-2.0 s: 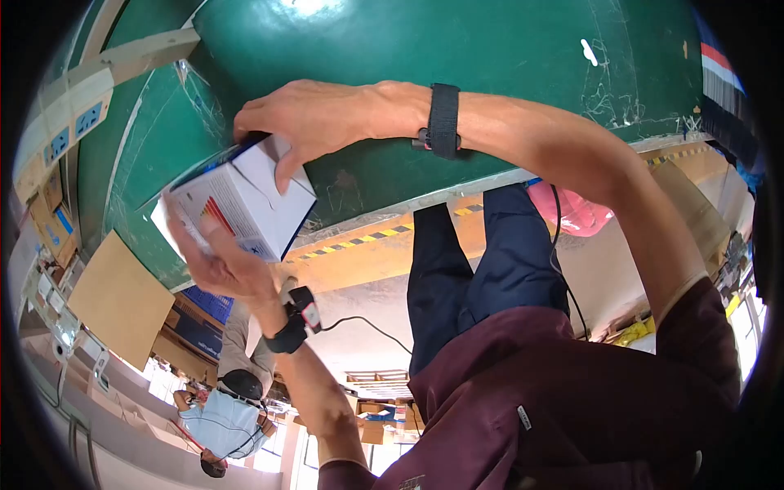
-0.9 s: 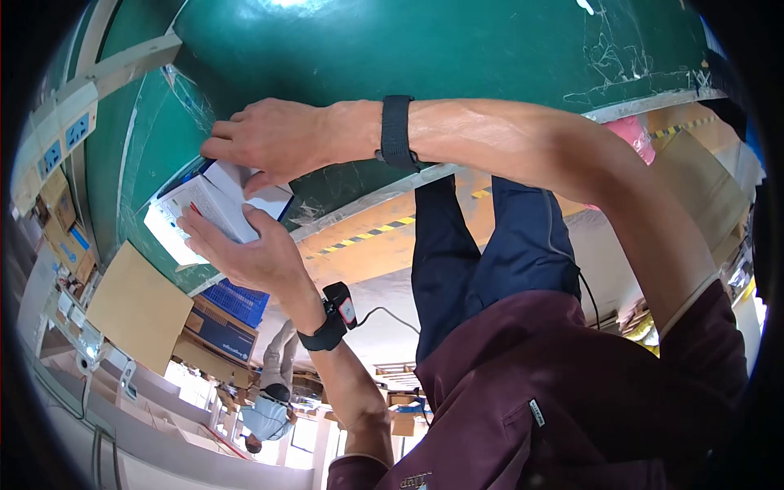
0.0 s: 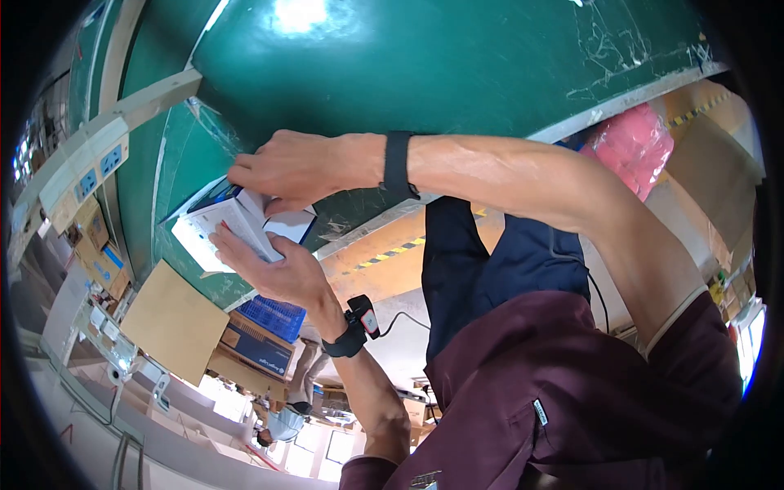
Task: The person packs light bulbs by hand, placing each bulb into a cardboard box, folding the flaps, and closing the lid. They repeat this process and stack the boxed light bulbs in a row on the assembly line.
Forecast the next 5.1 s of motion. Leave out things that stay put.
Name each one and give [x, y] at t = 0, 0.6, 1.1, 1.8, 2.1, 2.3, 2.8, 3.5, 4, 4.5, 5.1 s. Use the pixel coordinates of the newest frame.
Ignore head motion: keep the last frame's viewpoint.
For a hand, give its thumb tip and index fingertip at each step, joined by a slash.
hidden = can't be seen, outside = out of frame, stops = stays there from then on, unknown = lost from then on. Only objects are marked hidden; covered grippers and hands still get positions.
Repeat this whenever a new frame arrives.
blue and white light bulb box: [239, 227] [220, 222] [204, 216] [225, 246] [334, 176] [303, 201] [195, 351] [218, 284] [206, 299] [206, 320] [177, 346]
left hand: [269, 236]/[219, 225] [263, 235]/[219, 256] [189, 261]/[199, 222] [257, 249]/[232, 246] [403, 230]/[364, 208] [387, 266]/[296, 251] [192, 388]/[197, 371] [222, 282]/[224, 217] [234, 303]/[203, 271] [310, 392]/[295, 369] [208, 292]/[174, 263]
right hand: [276, 211]/[247, 181] [257, 215]/[237, 181] [246, 206]/[221, 175] [277, 194]/[238, 172] [272, 108]/[292, 107] [236, 102]/[285, 120] [112, 82]/[221, 101] unknown

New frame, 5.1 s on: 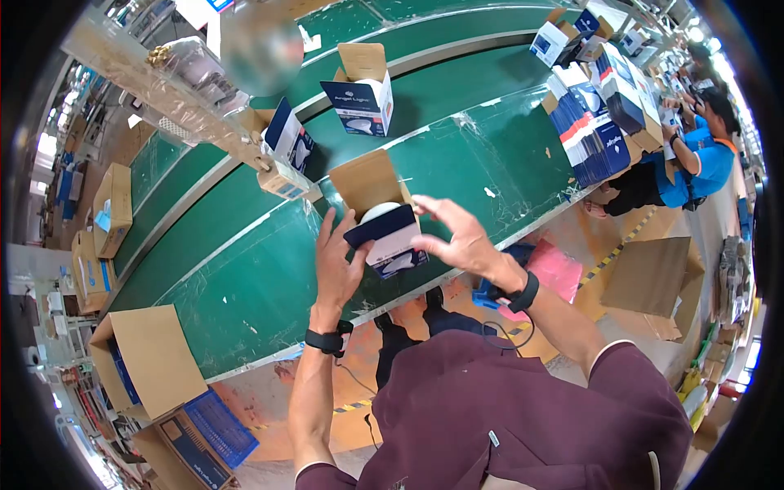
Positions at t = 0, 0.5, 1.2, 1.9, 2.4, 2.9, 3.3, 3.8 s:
blue and white light bulb box: [385, 233] [396, 227] [385, 235] [376, 236] [374, 245] [372, 242] [370, 242] [369, 255]
left hand: [371, 245]/[367, 230] [372, 196]/[403, 219] [389, 240]/[389, 238] [374, 236]/[377, 235] [376, 281]/[344, 245] [386, 268]/[370, 240] [389, 271]/[383, 263] [376, 284]/[372, 278]
right hand: [417, 245]/[417, 195] [411, 244]/[418, 211] [400, 248]/[406, 216] [385, 243]/[397, 218] [389, 246]/[378, 215] [405, 263]/[391, 241] [405, 262]/[402, 258] [409, 228]/[406, 202]

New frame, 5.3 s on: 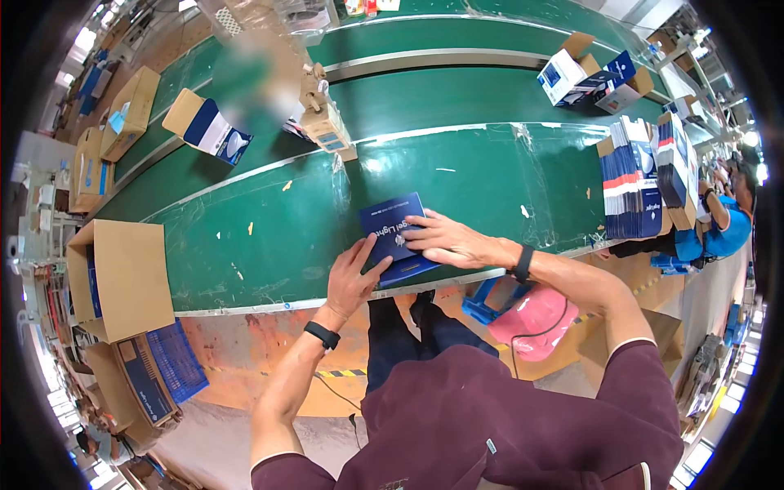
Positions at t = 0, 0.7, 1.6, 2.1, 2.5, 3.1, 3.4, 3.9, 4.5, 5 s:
blue and white light bulb box: [398, 238] [394, 107] [268, 101] stops
blue and white light bulb box: [216, 131] [216, 131] [244, 234] [285, 233] [286, 235] [384, 234] [457, 194] [466, 140] stops
blue and white light bulb box: [300, 125] [300, 125] [300, 125] [300, 125] [300, 125] [241, 128] [217, 150] [371, 228] [388, 208] [389, 204]
left hand: [373, 277]/[391, 258] [190, 172]/[162, 167] [245, 255]/[243, 248] [248, 289]/[216, 261] [241, 233]/[240, 227] [225, 127]/[229, 134] [183, 168]/[193, 167] [330, 196]/[325, 184] [388, 197]/[401, 213] [400, 213]/[408, 210]
right hand: [426, 264]/[410, 248] [453, 130]/[442, 114] [336, 214]/[347, 188] [294, 195]/[303, 193] [290, 183]/[303, 191] [444, 252]/[441, 255] [490, 248]/[488, 245] [439, 265]/[439, 221] [415, 222]/[427, 206] [406, 221]/[423, 200]

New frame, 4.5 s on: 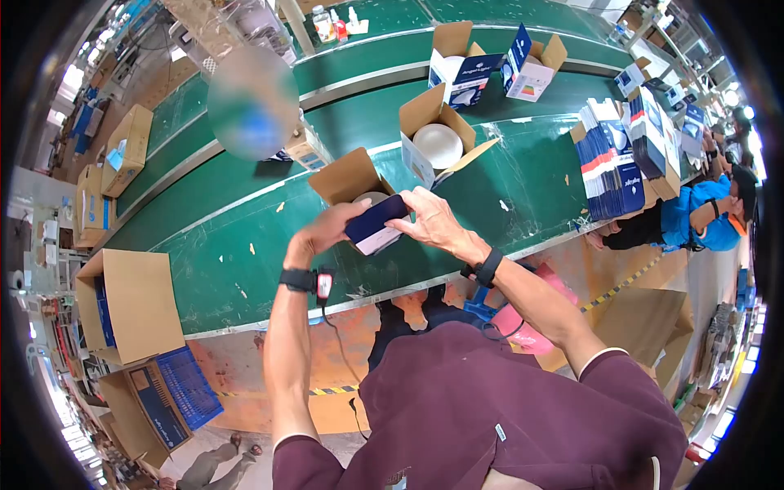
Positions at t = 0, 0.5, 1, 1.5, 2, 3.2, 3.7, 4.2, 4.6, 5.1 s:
blue and white light bulb box: [370, 216] [370, 213] [370, 214] [374, 216] [365, 214] [364, 226] [360, 235] [357, 241] [362, 242] [365, 243]
left hand: [364, 203]/[379, 217] [376, 217]/[385, 214] [384, 230]/[385, 230] [262, 195]/[256, 181] [371, 251]/[359, 206] [365, 264]/[358, 254] [370, 283]/[379, 257] [366, 281]/[368, 255] [351, 281]/[348, 255] [343, 281]/[365, 255]
right hand: [391, 223]/[401, 208] [383, 224]/[398, 204] [390, 232]/[399, 190] [409, 252]/[408, 242] [382, 244]/[384, 198] [395, 248]/[395, 238] [375, 225]/[382, 197] [371, 262]/[354, 239] [375, 268]/[367, 261] [408, 261]/[387, 257]

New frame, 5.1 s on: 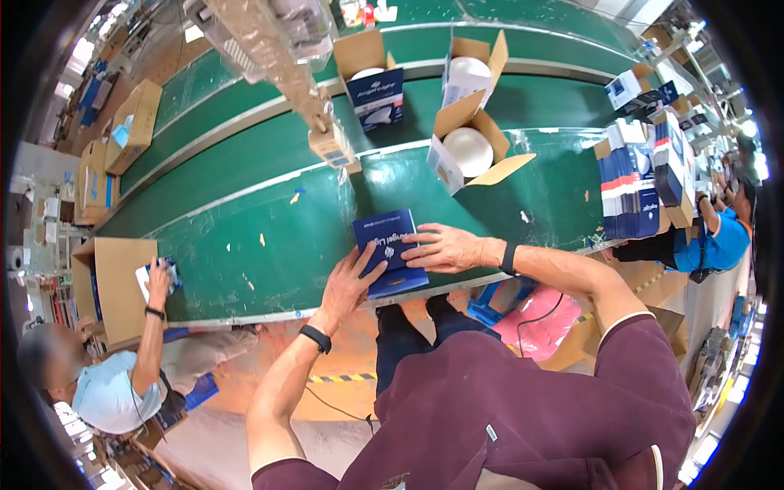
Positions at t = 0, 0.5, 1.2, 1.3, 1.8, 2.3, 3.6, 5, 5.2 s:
blue and white light bulb box: [390, 252] [238, 196] [199, 163] stops
blue and white light bulb box: [372, 92] [372, 92] [255, 99] [242, 106] [223, 178] [243, 263] [236, 265] [218, 264] [226, 262]
left hand: [360, 285]/[386, 261] [237, 234]/[241, 207] [273, 127]/[258, 119] [285, 103]/[275, 97] [259, 207]/[247, 206] [246, 233]/[268, 228] [296, 252]/[303, 251] [290, 274]/[283, 262] [296, 273]/[291, 265]
right hand: [429, 270]/[409, 265] [344, 221]/[338, 194] [357, 98]/[346, 87] [352, 96]/[343, 85] [275, 247]/[273, 209] [309, 259]/[311, 251] [307, 261]/[301, 220] [304, 272]/[294, 256] [306, 271]/[301, 259]

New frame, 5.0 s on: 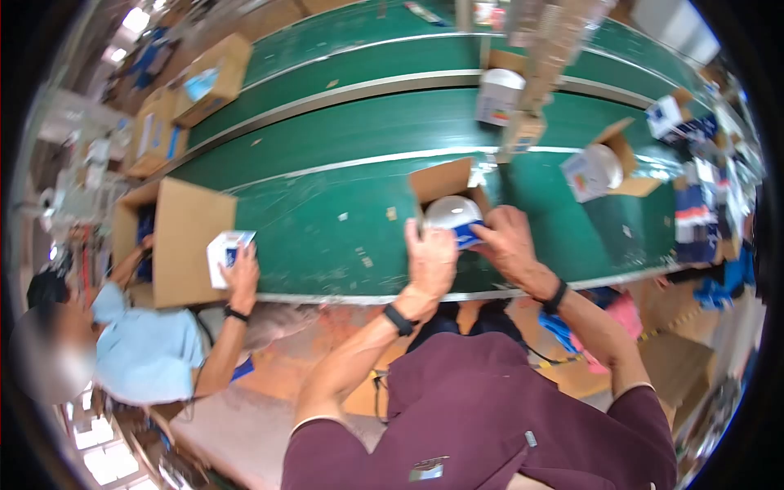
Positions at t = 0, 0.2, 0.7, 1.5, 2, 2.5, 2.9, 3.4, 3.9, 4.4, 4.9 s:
blue and white light bulb box: [452, 217] [453, 216] [453, 218] [458, 222] [459, 225] [459, 228] [458, 232] [451, 226] [444, 219] [444, 215] [416, 198]
left hand: [453, 251]/[448, 237] [455, 251]/[452, 242] [451, 259]/[448, 255] [451, 266]/[459, 248] [448, 262]/[457, 232] [437, 259]/[433, 235] [430, 267]/[449, 244] [451, 258]/[453, 237] [437, 240]/[422, 229] [431, 228]/[419, 226] [402, 201]/[401, 200]
right hand: [478, 249]/[477, 230] [473, 250]/[472, 236] [472, 253]/[470, 250] [464, 224]/[468, 192] [469, 241]/[451, 212] [471, 253]/[458, 242] [488, 248]/[465, 242] [478, 254]/[473, 234] [460, 226]/[465, 211] [461, 209]/[459, 198] [427, 189]/[429, 181]

